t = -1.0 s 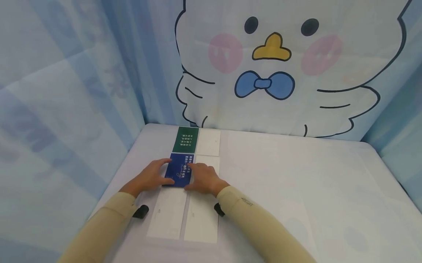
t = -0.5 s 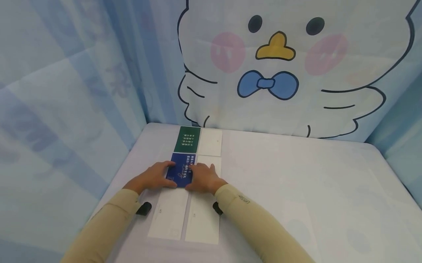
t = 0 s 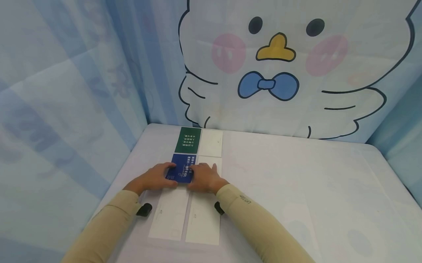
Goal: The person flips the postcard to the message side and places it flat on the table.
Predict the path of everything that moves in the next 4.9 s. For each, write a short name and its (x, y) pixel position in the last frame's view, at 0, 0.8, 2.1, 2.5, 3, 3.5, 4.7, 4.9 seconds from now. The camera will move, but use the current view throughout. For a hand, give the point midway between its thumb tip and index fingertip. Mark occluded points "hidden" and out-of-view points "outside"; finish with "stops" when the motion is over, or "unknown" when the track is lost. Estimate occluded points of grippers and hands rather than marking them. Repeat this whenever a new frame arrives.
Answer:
blue postcard with white back: (182, 168) (181, 167) (177, 155) (178, 157) (181, 162) (182, 165) (183, 170) (183, 171)
left hand: (178, 174) (173, 173) (165, 154) (168, 155) (171, 158) (175, 161) (176, 167) (175, 168)
right hand: (191, 174) (193, 170) (194, 158) (194, 158) (194, 161) (195, 164) (194, 170) (194, 170)

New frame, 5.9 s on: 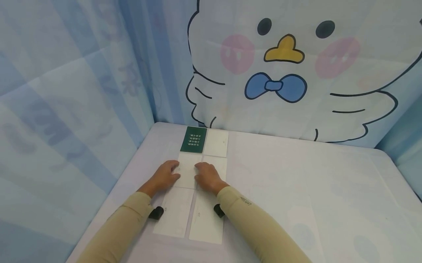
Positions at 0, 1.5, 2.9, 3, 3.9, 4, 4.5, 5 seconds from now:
green postcard with white back: (194, 140) (194, 140) (194, 135) (194, 135) (193, 136) (192, 136) (191, 132) (192, 126)
left hand: (180, 167) (180, 145) (191, 146) (191, 145) (185, 141) (184, 141) (185, 135) (183, 129)
right hand: (198, 170) (206, 148) (200, 146) (200, 146) (203, 143) (203, 142) (204, 135) (206, 129)

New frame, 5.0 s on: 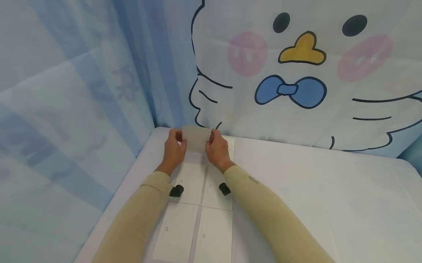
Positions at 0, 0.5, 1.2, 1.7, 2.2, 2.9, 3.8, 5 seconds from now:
green postcard with white back: (196, 137) (196, 136) (197, 138) (197, 139) (198, 144) (198, 145) (198, 147) (198, 149)
left hand: (185, 136) (185, 135) (189, 136) (190, 141) (191, 146) (191, 150) unknown
right hand: (210, 136) (210, 136) (207, 138) (207, 142) (207, 147) stops

